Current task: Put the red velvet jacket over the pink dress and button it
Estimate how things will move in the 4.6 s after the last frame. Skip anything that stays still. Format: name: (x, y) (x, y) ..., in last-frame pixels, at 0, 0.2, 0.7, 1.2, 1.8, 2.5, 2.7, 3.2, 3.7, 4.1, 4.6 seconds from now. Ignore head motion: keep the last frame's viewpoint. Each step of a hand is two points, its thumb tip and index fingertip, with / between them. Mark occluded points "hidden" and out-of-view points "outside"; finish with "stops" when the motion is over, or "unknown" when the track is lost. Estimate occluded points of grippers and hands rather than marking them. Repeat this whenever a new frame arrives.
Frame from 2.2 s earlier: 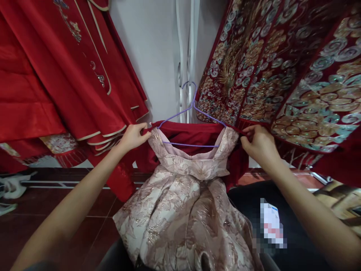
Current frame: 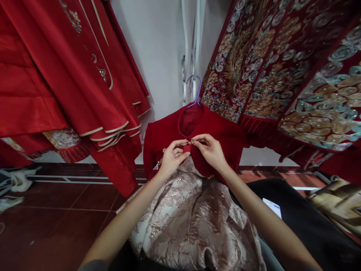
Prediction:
red velvet jacket: (195, 142) (194, 141) (194, 141) (195, 141) (194, 141) (194, 141) (194, 143) (193, 140) (195, 143) (194, 149) (193, 149)
left hand: (191, 155)/(187, 143) (190, 156)/(186, 145) (190, 150)/(190, 143) (193, 146)/(191, 143) (193, 147)/(192, 143) (192, 147)/(192, 142) (187, 151)/(187, 144) (168, 174)/(170, 169) (183, 175)/(187, 169) (179, 160)/(184, 159) (180, 162)/(178, 160)
right hand: (195, 142)/(193, 140) (195, 144)/(193, 142) (195, 144)/(192, 142) (194, 144)/(194, 140) (194, 144)/(197, 134) (196, 144)/(198, 134) (202, 150)/(203, 143) (215, 160)/(213, 152) (229, 155)/(222, 155) (196, 172)/(192, 169) (185, 166)/(186, 162)

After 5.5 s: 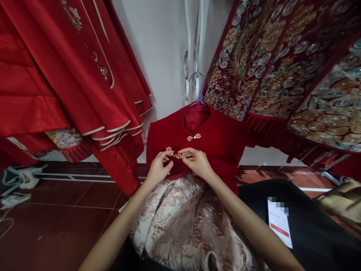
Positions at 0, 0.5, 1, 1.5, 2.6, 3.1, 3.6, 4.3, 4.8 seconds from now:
left hand: (173, 162)/(175, 153) (174, 157)/(173, 152) (172, 156)/(173, 152) (170, 182)/(168, 174) (189, 181)/(189, 180) (181, 173)/(181, 172) (182, 174)/(182, 172) (180, 173)/(183, 171) (172, 153)/(174, 152)
right hand: (182, 157)/(179, 153) (178, 155)/(175, 152) (178, 153)/(175, 151) (198, 167)/(195, 166) (191, 170)/(186, 169) (190, 173)/(185, 171) (187, 170)/(183, 168) (187, 170)/(184, 169) (194, 161)/(191, 160)

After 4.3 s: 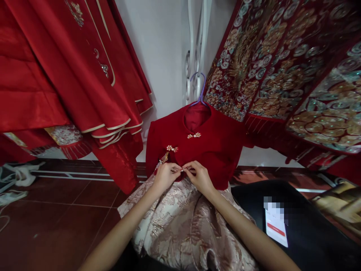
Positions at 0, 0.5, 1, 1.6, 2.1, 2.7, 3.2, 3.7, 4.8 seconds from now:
left hand: (179, 172)/(182, 170) (171, 153)/(173, 151) (173, 148)/(175, 148) (182, 171)/(182, 169) (180, 173)/(178, 170) (181, 172)/(180, 171) (188, 167)/(185, 168) (197, 138)/(198, 137) (199, 136)/(197, 137)
right hand: (186, 170)/(183, 169) (194, 161)/(190, 159) (192, 163)/(188, 162) (195, 161)/(191, 160) (198, 159)/(194, 158) (200, 158)/(197, 156) (201, 157)/(198, 155) (206, 154)/(202, 152) (215, 145)/(214, 140)

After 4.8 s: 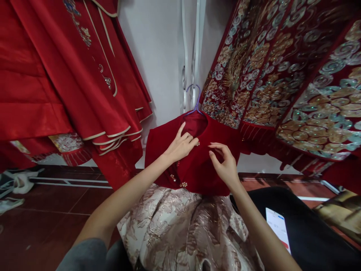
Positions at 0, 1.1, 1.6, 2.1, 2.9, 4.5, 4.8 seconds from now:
red velvet jacket: (193, 154) (194, 131) (194, 136) (155, 162) stops
pink brocade dress: (190, 223) (190, 223) (187, 206) (188, 206) (187, 208) (188, 210) (189, 211)
left hand: (196, 143)/(194, 143) (160, 125)/(161, 122) (157, 132)/(157, 130) (162, 131)/(159, 130) (155, 148)/(149, 151) (177, 155)/(178, 160) (178, 156)/(178, 160)
right hand: (211, 152)/(210, 146) (223, 135)/(229, 123) (221, 139)/(231, 136) (229, 136)/(231, 131) (235, 161)/(236, 168) unknown

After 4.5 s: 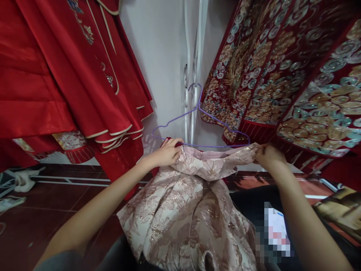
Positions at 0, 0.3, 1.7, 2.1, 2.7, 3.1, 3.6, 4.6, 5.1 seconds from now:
red velvet jacket: (168, 142) (168, 142) (168, 142) (168, 142) (168, 142) (168, 142) (195, 153) (180, 130) (183, 138)
left hand: (179, 153)/(180, 158) (180, 154)/(180, 158) (147, 130)/(151, 131) (152, 124)/(155, 126) (142, 134)/(145, 135) (170, 120)/(174, 120) (164, 153)/(163, 150) (170, 100)/(170, 99) (162, 107)/(163, 108)

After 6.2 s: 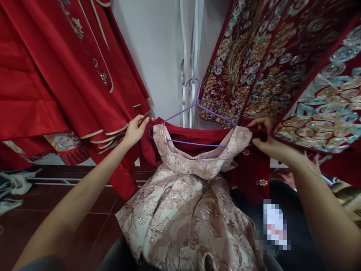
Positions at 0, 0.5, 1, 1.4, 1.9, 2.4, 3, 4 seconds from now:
left hand: (149, 118)/(148, 123) (151, 120)/(147, 125) (186, 143)/(184, 147) (189, 155)/(185, 158) (187, 151)/(178, 154) (191, 149)/(185, 147) (192, 149)/(192, 145) (193, 148)/(194, 145)
right hand: (252, 138)/(251, 127) (258, 134)/(256, 123) (209, 148)/(204, 139) (209, 147)/(209, 139) (195, 150)/(194, 146) (194, 147)/(193, 144) (193, 147)/(196, 142) (195, 148)/(197, 141)

